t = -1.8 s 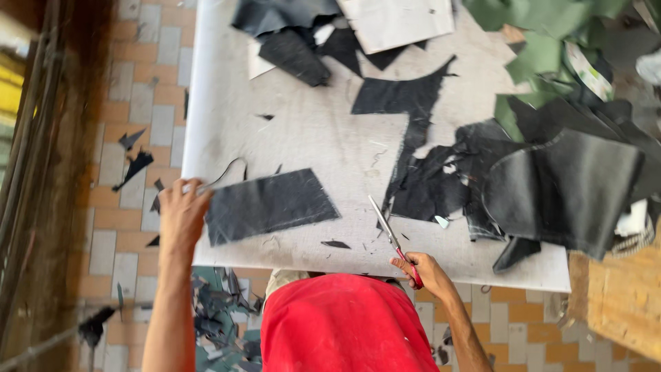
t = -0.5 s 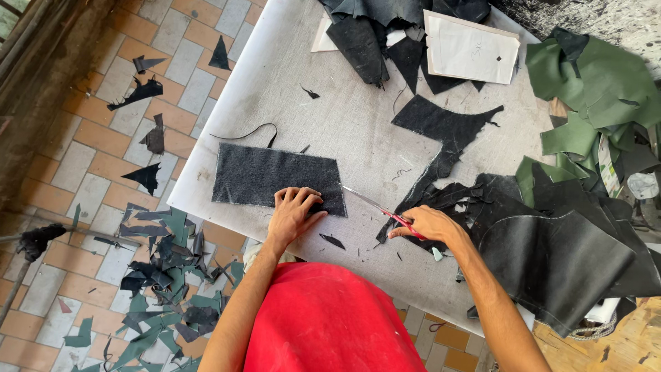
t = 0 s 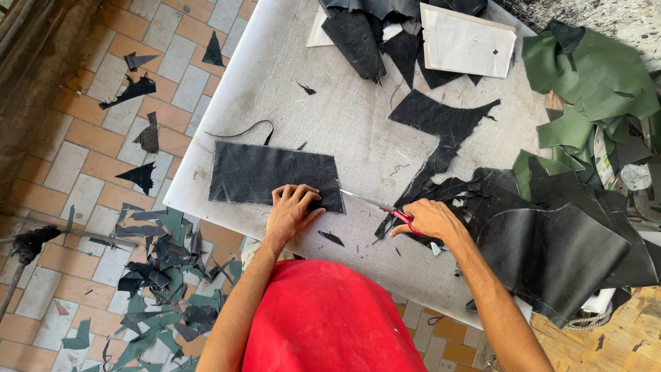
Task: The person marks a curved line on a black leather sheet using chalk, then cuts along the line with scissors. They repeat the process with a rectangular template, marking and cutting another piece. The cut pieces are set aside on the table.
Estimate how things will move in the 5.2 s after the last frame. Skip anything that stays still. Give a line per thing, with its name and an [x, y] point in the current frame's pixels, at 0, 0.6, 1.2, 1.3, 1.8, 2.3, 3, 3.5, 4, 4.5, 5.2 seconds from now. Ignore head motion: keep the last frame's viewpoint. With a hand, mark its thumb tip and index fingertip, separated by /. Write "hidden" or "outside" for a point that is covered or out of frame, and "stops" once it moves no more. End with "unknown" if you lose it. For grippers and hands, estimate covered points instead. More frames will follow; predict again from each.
red-handled scissors: [388, 209] [389, 213] [384, 218] [385, 219] [387, 222] [452, 196] [472, 204] stops
rectangular black leather piece: [274, 176] [275, 176] [276, 176] [277, 176] [277, 177] [278, 179] [316, 203] [321, 209] [323, 209] [325, 209] [333, 188]
left hand: [324, 210]/[317, 198] [324, 211]/[316, 198] [324, 211]/[317, 198] [324, 211]/[317, 198] [324, 211]/[318, 197] [322, 208]/[321, 198] [357, 226]/[356, 222] [293, 198]/[284, 162] unknown
right hand: [392, 238]/[417, 226] [390, 239]/[416, 223] [385, 237]/[403, 235] [386, 239]/[404, 236] [385, 244]/[410, 238] [438, 207]/[452, 217] [381, 221]/[387, 219] [359, 228]/[375, 219] [478, 245]/[505, 244] [459, 230]/[474, 224] [404, 207]/[406, 202]

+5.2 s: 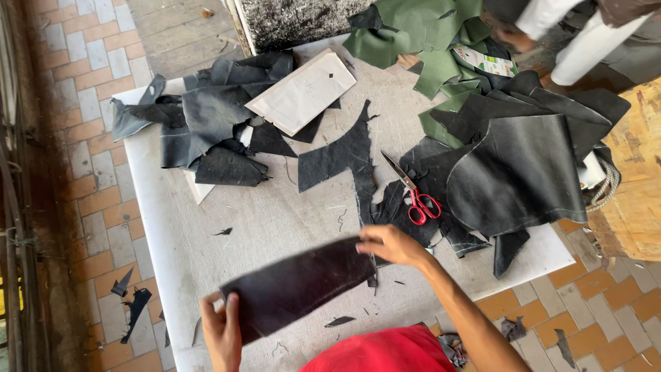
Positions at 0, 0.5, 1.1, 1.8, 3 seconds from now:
rectangular black leather piece: [297, 287] [295, 258] [302, 262] stops
black leather offcut with narrow tail: [341, 158] [341, 160] [324, 92] [324, 92] hidden
white and orange cardboard template: [302, 92] [302, 92] [302, 92] [404, 35] [407, 128]
black leather sheet with rounded flap: [215, 114] [215, 114] [215, 114] outside [352, 107]
crumpled black leather scrap: [251, 70] [251, 70] [251, 70] [251, 70] [389, 32]
left hand: [236, 300]/[231, 298] [250, 288]/[233, 286] [256, 298]/[243, 291] [263, 303]/[252, 296] [268, 302]/[256, 295]
right hand: [361, 249]/[362, 241] [353, 191]/[357, 178] [261, 144]/[246, 107] outside [387, 5]/[395, 5]

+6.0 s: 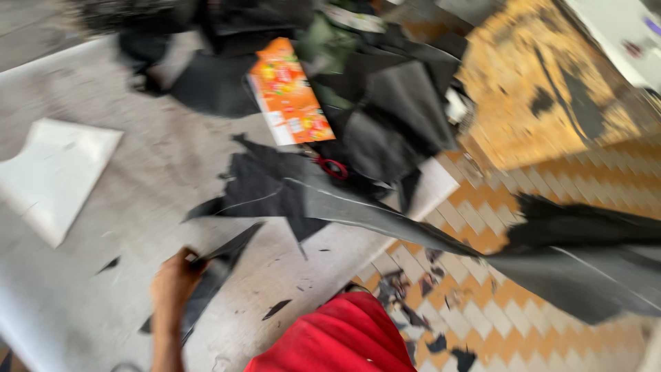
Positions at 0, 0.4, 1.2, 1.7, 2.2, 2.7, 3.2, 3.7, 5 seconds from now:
rectangular black leather piece: [212, 279] [218, 222] outside [115, 289] [204, 277] [275, 268] [332, 297] [218, 296] [194, 221]
long chalk-marked black leather sheet: [403, 227] [404, 245] [364, 263] [281, 193] [237, 228] [219, 236] [287, 202] [168, 15] [169, 73]
left hand: [208, 260]/[194, 256] [230, 224]/[211, 217] outside unknown
right hand: [613, 230]/[613, 236] [608, 303]/[605, 305] [486, 205]/[483, 191] [381, 171]/[382, 152] [357, 232]/[359, 212] [282, 260]/[270, 224] [254, 222]/[241, 201] outside [205, 155]/[206, 100]

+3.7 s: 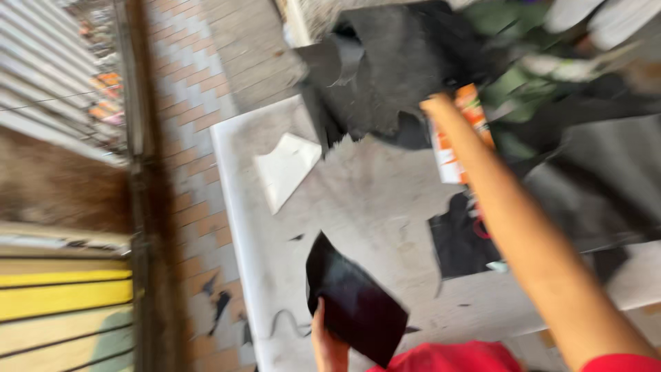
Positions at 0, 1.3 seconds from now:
rectangular black leather piece: [356, 302] [353, 231]
long chalk-marked black leather sheet: [387, 72] [371, 113]
left hand: [313, 308]/[315, 298] [325, 238]/[313, 233]
right hand: [414, 51]/[407, 48] [379, 179]/[392, 136]

